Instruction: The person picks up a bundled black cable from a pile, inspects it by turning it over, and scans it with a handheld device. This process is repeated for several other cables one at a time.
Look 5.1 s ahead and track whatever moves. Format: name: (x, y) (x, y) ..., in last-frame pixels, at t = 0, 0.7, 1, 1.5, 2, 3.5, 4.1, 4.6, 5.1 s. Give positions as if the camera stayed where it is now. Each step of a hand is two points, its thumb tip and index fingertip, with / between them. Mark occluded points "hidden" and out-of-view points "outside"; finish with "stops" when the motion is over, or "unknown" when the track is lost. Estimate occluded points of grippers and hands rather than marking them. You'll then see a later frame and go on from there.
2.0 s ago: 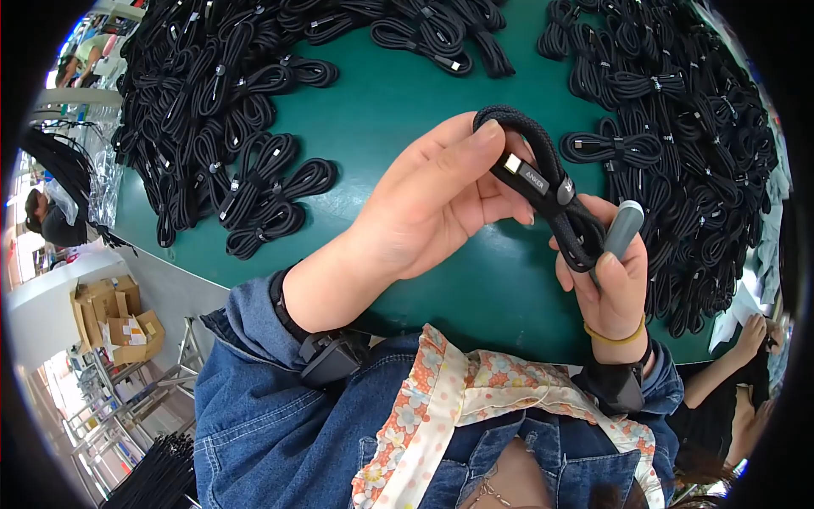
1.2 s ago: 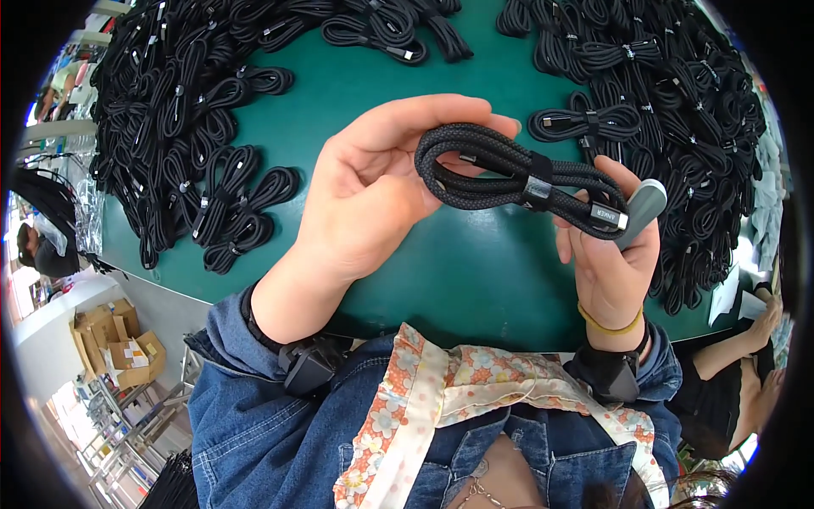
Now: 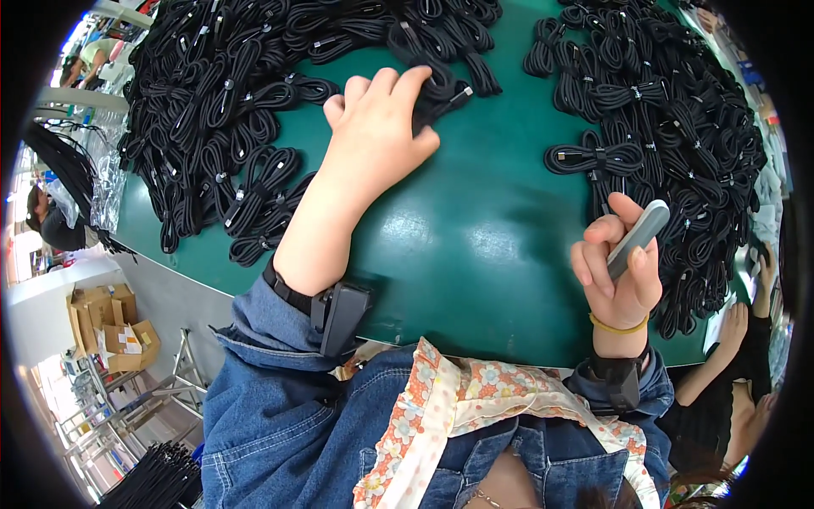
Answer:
gray handheld device: (639, 238) (611, 232) (552, 247) (587, 233) (588, 232) (586, 233) (621, 236) (599, 239) (659, 240)
bundled black cable: (432, 102) (425, 202) (476, 202) (503, 201) (511, 203) (517, 192) (526, 183) (503, 265) hidden
bundled black cable: (422, 57) (422, 57) (422, 57) (422, 57) (422, 57) (422, 57) (422, 57) (422, 57) (428, 109)
left hand: (414, 132)/(421, 78) (424, 134)/(435, 94) (437, 120)/(446, 108) (449, 133)/(474, 130) (375, 110)/(393, 108) (351, 85)/(368, 91) (498, 201)/(505, 131) (459, 152)/(471, 105) (440, 156)/(445, 139)
right hand: (640, 260)/(609, 189) (606, 235)/(576, 209) (544, 245)/(522, 219) (588, 230)/(546, 210) (595, 223)/(551, 210) (594, 220)/(553, 201) (575, 241)/(594, 184) (557, 254)/(546, 243) (672, 229)/(637, 176)

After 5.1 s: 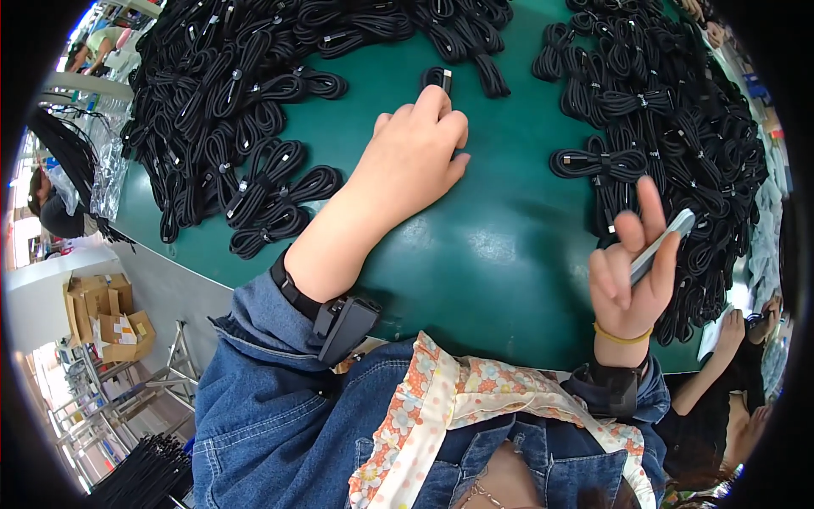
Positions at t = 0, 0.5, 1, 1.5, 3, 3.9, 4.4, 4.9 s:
gray handheld device: (661, 246) (617, 235) (614, 235) (546, 258) (612, 241) (619, 240) (628, 256) (577, 235)
bundled black cable: (436, 108) (539, 224) (521, 216) (470, 284) hidden hidden hidden hidden
bundled black cable: (486, 69) (486, 69) (486, 69) (486, 69) (522, 195) (540, 201) (532, 198) (497, 236)
left hand: (446, 155)/(452, 138) (486, 252)/(499, 244) (501, 194)/(509, 181) (427, 91)/(453, 107) (482, 157)/(514, 132) (491, 202)/(512, 125) (497, 211)/(506, 128) (457, 146)/(471, 117)
right hand: (674, 235)/(642, 182) (609, 230)/(587, 190) (602, 234)/(581, 209) (530, 285)/(519, 271) (593, 241)/(573, 193) (612, 235)/(582, 195) (582, 253)/(609, 191) (554, 244)/(533, 237)

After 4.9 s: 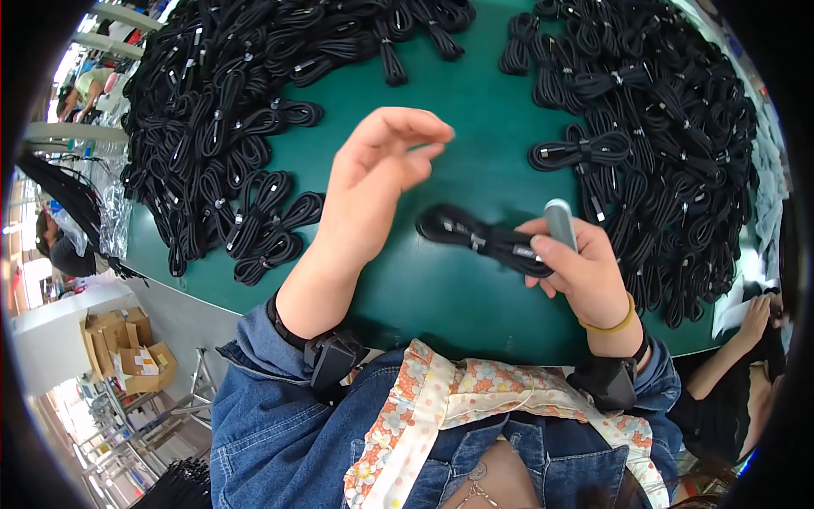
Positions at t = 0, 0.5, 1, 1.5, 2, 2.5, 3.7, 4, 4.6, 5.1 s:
gray handheld device: (561, 229) (637, 205) (612, 214) (590, 231) (609, 241) (608, 235) (622, 214) (616, 217) (603, 226) (605, 229)
bundled black cable: (388, 51) (388, 51) (408, 121) (504, 204) (505, 203) (507, 207) hidden hidden hidden hidden
bundled black cable: hidden hidden hidden hidden hidden hidden (378, 153) (368, 147) (513, 212) (512, 207)
left hand: (420, 161)/(431, 129) (424, 115)/(405, 79) (417, 131)/(412, 125) (415, 160)/(413, 161) (477, 199)/(480, 149) (481, 226)/(481, 165) (382, 152)/(387, 126) (367, 166)/(394, 136) (481, 244)/(490, 177) (480, 211)/(480, 180)
right hand: (537, 242)/(517, 236) (652, 187)/(617, 145) (612, 207)/(582, 177) (581, 231)/(541, 203) (554, 245)/(579, 180) (561, 249)/(573, 184) (625, 202)/(601, 172) (620, 204)/(594, 187) (585, 245)/(563, 176) (576, 256)/(556, 190)

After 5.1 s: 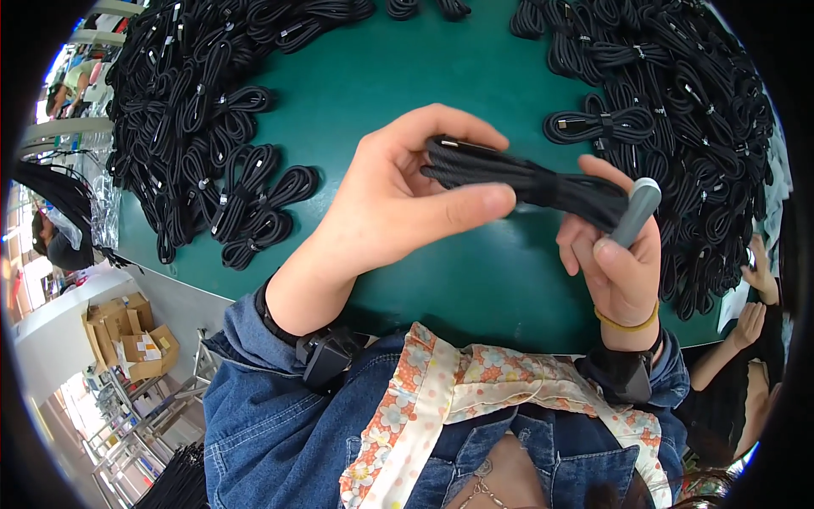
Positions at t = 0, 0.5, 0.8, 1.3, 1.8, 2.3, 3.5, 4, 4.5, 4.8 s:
gray handheld device: (633, 216) (622, 215) (557, 238) (663, 198) (642, 198) (622, 218) (633, 223) (555, 238) (670, 211) (665, 210)
bundled black cable: (532, 185) (524, 200) (483, 267) hidden hidden hidden hidden hidden hidden hidden
bundled black cable: (230, 103) (230, 103) (230, 103) (238, 108) (479, 166) (523, 185) (533, 160) (480, 243) hidden hidden
bundled black cable: (276, 196) (276, 196) (276, 196) (276, 196) (276, 196) (276, 196) (276, 196) (276, 196) (289, 187) (297, 182)
left hand: (495, 188)/(494, 151) (489, 151)/(482, 199) (390, 81)/(370, 87) (328, 103)/(289, 98) (425, 139)/(446, 119) (416, 123)/(447, 115) (463, 133)/(442, 165) (372, 78)/(405, 95) (303, 172)/(284, 134) (308, 189)/(304, 157)
right hand: (603, 245)/(579, 167) (603, 222)/(578, 204) (535, 265)/(533, 262) (687, 183)/(643, 131) (633, 192)/(605, 163) (602, 218)/(568, 175) (643, 211)/(584, 166) (528, 263)/(533, 267) (689, 211)/(646, 132) (679, 214)/(643, 151)

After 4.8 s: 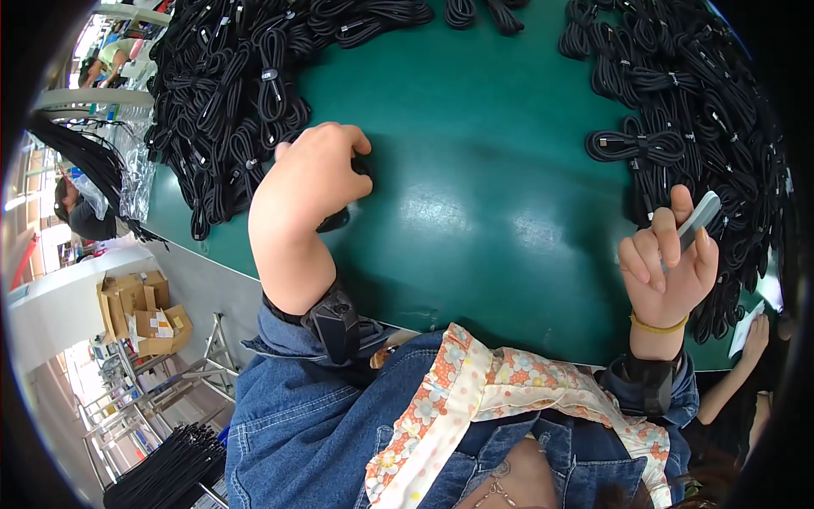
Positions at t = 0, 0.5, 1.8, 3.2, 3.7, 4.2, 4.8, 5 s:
gray handheld device: (691, 227) (651, 224) (639, 239) (646, 234) (656, 243) (674, 224) (654, 230) (665, 238)
bundled black cable: (350, 172) (505, 158) (553, 199) (563, 180) (572, 197) (602, 220) hidden hidden
bundled black cable: (294, 175) (294, 175) (294, 175) (294, 175) (294, 175) (365, 142) (557, 188) (567, 191)
left hand: (358, 180)/(356, 149) (465, 146)/(458, 110) (529, 178)/(534, 134) (531, 189)/(526, 91) (544, 176)/(525, 170) (396, 131)/(343, 100) (524, 208)/(521, 118) (538, 211)/(529, 125)
right hand: (702, 232)/(674, 171) (653, 221)/(618, 196) (589, 258)/(593, 215) (610, 246)/(603, 199) (630, 257)/(610, 218) (669, 215)/(627, 192) (634, 238)/(620, 187) (629, 252)/(627, 197)

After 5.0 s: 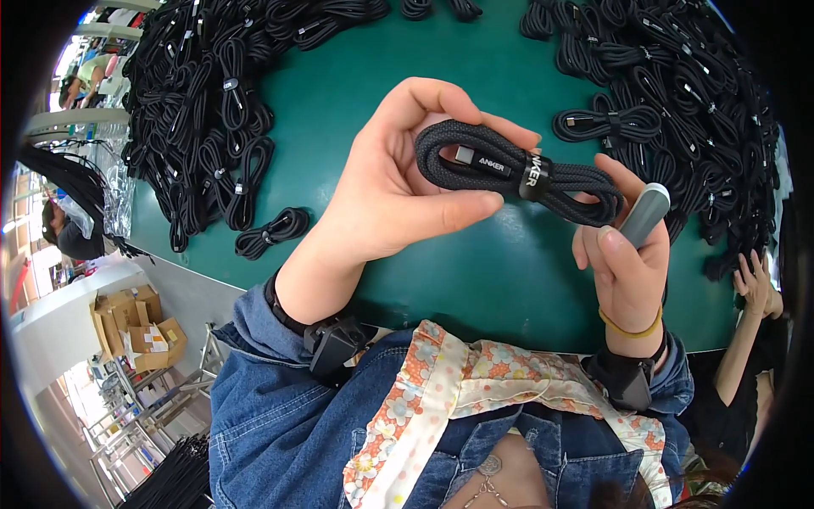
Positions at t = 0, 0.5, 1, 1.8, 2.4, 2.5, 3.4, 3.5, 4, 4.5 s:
gray handheld device: (641, 218) (645, 218) (632, 225) (627, 216) (632, 220) (631, 219) (638, 223) (631, 220) (687, 192) (660, 192)
bundled black cable: (521, 174) (521, 176) (520, 194) (524, 192) (522, 183) (522, 183) (522, 182) (522, 189) (630, 108) hidden
left hand: (492, 198)/(473, 108) (497, 220)/(475, 117) (485, 126)/(478, 183) (483, 119)/(473, 187) (477, 122)/(461, 176) (478, 121)/(462, 175) (478, 112)/(457, 181) (484, 120)/(457, 183) (295, 466)/(347, 491) (312, 454)/(366, 470)
right hand: (602, 235)/(597, 176) (610, 227)/(603, 163) (616, 227)/(580, 199) (599, 217)/(578, 204) (602, 222)/(571, 176) (602, 221)/(572, 177) (616, 233)/(575, 190) (599, 230)/(576, 201) (682, 193)/(641, 150) (687, 191)/(633, 139)

